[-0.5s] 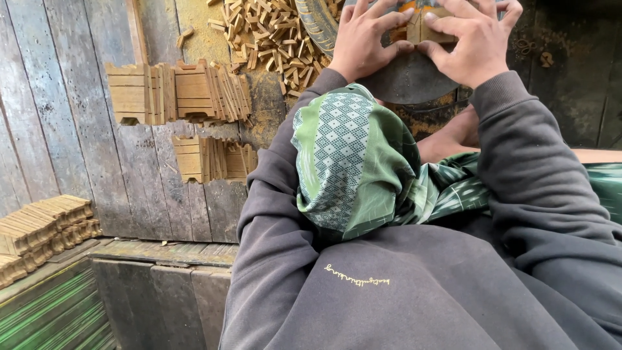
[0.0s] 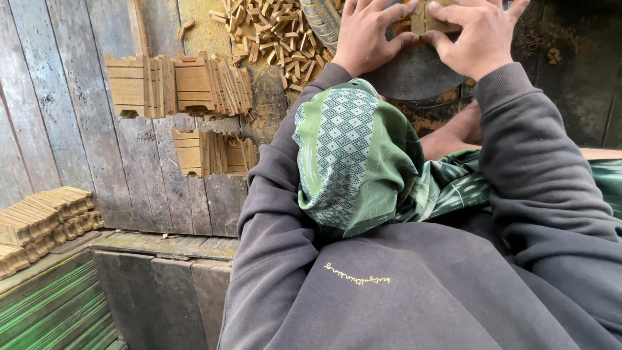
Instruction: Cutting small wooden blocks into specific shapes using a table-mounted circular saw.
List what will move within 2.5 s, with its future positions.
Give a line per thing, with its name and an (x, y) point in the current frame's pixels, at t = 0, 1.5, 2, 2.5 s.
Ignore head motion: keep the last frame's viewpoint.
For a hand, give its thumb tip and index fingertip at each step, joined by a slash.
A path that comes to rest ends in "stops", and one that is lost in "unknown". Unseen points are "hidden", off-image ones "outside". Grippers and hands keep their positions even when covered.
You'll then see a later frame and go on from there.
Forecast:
small grooved wooden block: (421, 17) (420, 8) (415, 1) (415, 1)
left hand: (418, 36)/(412, 6) (408, 19)/(396, 20) (406, 12)/(395, 13) (402, 10)/(393, 11)
right hand: (427, 35)/(433, 9) (431, 5)/outside unknown

